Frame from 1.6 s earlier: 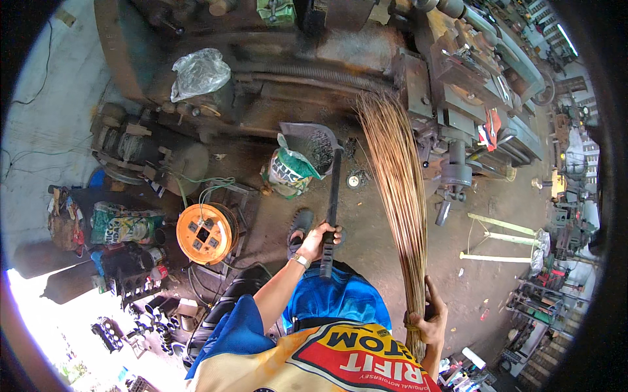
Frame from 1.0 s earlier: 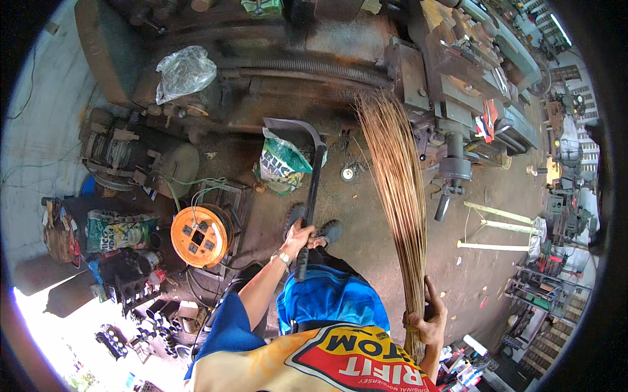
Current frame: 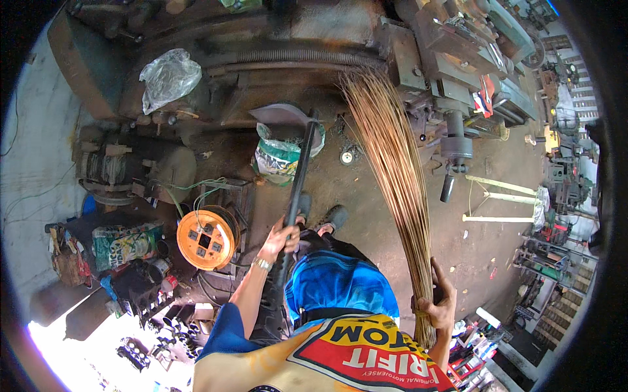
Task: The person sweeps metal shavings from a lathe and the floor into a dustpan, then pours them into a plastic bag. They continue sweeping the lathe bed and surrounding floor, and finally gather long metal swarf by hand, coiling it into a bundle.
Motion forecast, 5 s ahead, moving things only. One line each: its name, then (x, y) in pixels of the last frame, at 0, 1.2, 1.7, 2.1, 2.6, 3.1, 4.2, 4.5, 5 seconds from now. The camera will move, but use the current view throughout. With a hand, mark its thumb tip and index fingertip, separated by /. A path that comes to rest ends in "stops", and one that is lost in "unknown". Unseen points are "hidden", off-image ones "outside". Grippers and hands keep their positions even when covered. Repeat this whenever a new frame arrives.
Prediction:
gray long-handled dustpan: (289, 120) (340, 145) (362, 176) (393, 192) (411, 211) (456, 200) (526, 247) (542, 213) (546, 163)
brown stick broom: (402, 191) (398, 261) (368, 312) (389, 299) (411, 301) (436, 295) (494, 296) (515, 277) (539, 222)
left hand: (297, 230)/(297, 224) (284, 259)/(288, 238) (292, 258)/(289, 236) (340, 234)/(336, 231) (390, 221)/(388, 224) (445, 199)/(444, 197) (519, 250)/(518, 250) (534, 226)/(533, 227) (544, 185)/(545, 188)
right hand: (419, 301)/(432, 260) (397, 300)/(407, 281) (363, 314)/(362, 312) (375, 314)/(371, 314) (398, 309)/(391, 309) (425, 300)/(419, 299) (490, 298)/(488, 298) (516, 267)/(514, 268) (537, 222)/(536, 223)

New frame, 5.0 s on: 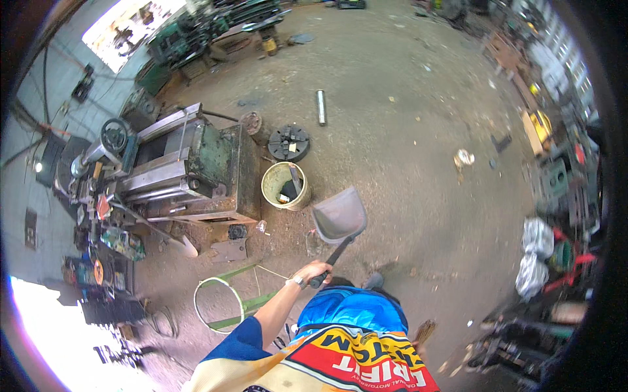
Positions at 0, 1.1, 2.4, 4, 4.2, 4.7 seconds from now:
gray long-handled dustpan: (339, 218) (305, 101) (232, 73) (184, 111) (180, 109) (176, 103)
brown stick broom: (424, 334) hidden (247, 31) (160, 79) stops
left hand: (332, 272)/(329, 277) (318, 84)/(319, 86) (229, 43)/(231, 43) (172, 74)/(174, 73) (168, 76)/(169, 75) (164, 73)/(167, 71)
right hand: (415, 334)/(411, 338) (403, 103)/(406, 109) (255, 26)/(258, 28) (163, 75)/(165, 74) stops

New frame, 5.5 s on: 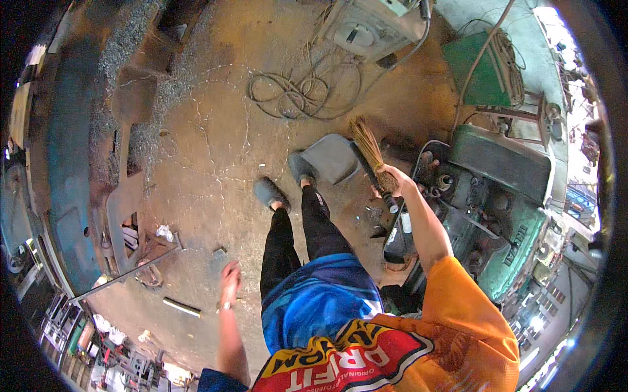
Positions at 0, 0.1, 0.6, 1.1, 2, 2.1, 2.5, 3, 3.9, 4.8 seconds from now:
gray long-handled dustpan: (333, 159) (340, 163) (360, 171) (356, 161) stops
brown stick broom: (372, 153) (371, 155) (369, 161) (350, 165) (368, 135) (374, 131) (388, 146) (386, 145) (391, 138) (391, 138)
bundle of long metal swarf: (201, 122) (201, 122) (201, 122) (201, 122) (201, 122) (201, 122) (201, 122) (201, 122) (201, 122) (214, 192)
left hand: (240, 269)/(240, 262) (230, 287)/(230, 280) (270, 275)/(271, 269) (274, 276)/(275, 270) (285, 278)/(286, 272) (286, 278)/(287, 271) (282, 279)/(283, 272) (277, 276)/(277, 268) (225, 182)/(224, 168) (242, 193)/(233, 186)
right hand: (379, 170)/(374, 177) (378, 174)/(378, 179) (394, 193)/(398, 176) (383, 191)/(385, 175) (410, 165)/(406, 153) (416, 168)/(412, 149) (435, 173)/(427, 153) (426, 158)/(426, 142) (229, 167)/(220, 162) (237, 188)/(244, 181)

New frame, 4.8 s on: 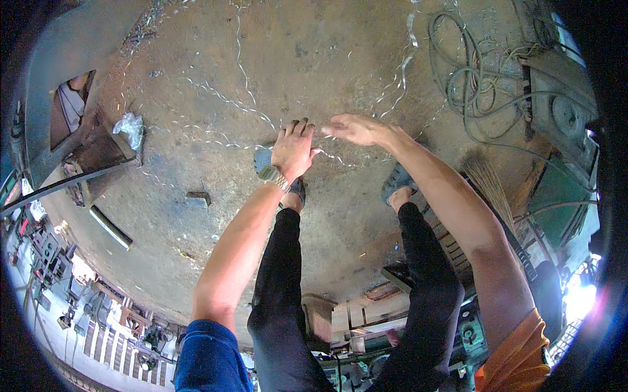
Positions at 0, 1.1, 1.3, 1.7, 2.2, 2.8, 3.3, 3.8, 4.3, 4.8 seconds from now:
white plastic scrap: (129, 128) (249, 223) (296, 252) (297, 296) (277, 216) (344, 260) (428, 308) (488, 304) (467, 275) (497, 308)
left hand: (318, 149)/(308, 124) (524, 270)/(454, 242) unknown
right hand: (325, 137)/(335, 131) (496, 225)/(500, 175) unknown

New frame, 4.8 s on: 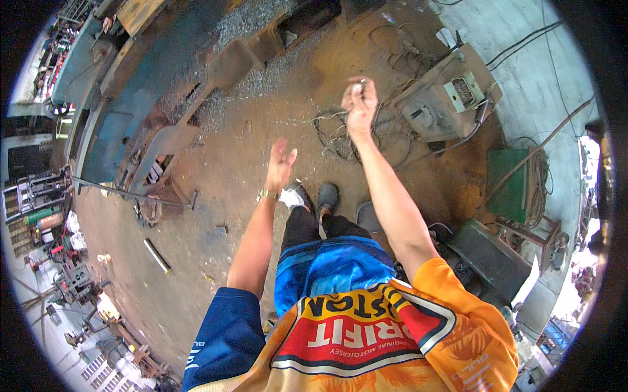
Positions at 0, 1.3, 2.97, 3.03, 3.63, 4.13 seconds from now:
bundle of long metal swarf: (339, 113) (372, 127) (397, 114) (392, 107) (366, 46) outside
white plastic scrap: (290, 198) (304, 206) (318, 149) (316, 146) (321, 128) (226, 160)
left hand: (296, 153)/(283, 142) (300, 210)/(296, 206) (367, 135)/(351, 73) (375, 139)/(366, 73) (357, 67)/(348, 61) outside
right hand: (355, 84)/(352, 82) (441, 86)/(431, 78) (460, 86)/(451, 68) (452, 81)/(442, 63) outside (320, 66)/(316, 47)

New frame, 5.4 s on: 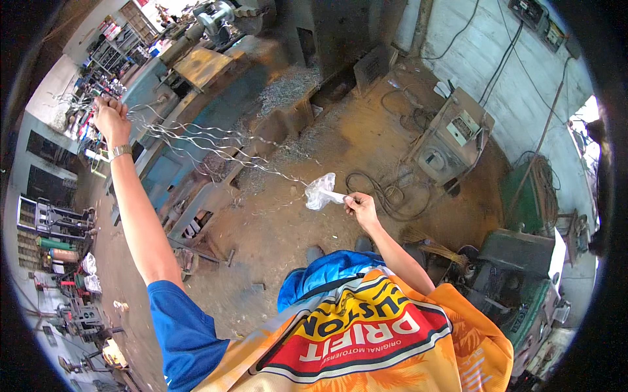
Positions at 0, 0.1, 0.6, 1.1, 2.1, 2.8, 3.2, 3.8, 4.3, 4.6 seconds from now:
bundle of long metal swarf: (152, 127) (141, 130) (114, 124) (109, 120) (125, 158) (125, 167) (150, 164) (140, 153) (165, 142) (171, 154)
white plastic scrap: (322, 192) (337, 191) (384, 196) (284, 219) (313, 224) (389, 233) (428, 234) (427, 211) (417, 206) (417, 206)
left hand: (96, 95)/(106, 98) (80, 102)/(90, 102) (63, 90)/(71, 93) (41, 81)/(47, 89) (73, 124)/(81, 126) (72, 129)/(80, 131) (97, 117)/(103, 123) (86, 117)/(94, 126) (129, 108)/(138, 129) (140, 135)/(157, 154)
right hand: (350, 198)/(348, 204) (373, 206)/(371, 211) (395, 207)/(396, 205) (265, 200)/(262, 178) (321, 226)/(323, 229) (397, 235)/(398, 236) (438, 209)/(438, 218) (435, 210)/(438, 208) (267, 175)/(279, 129) (222, 181)/(232, 158)

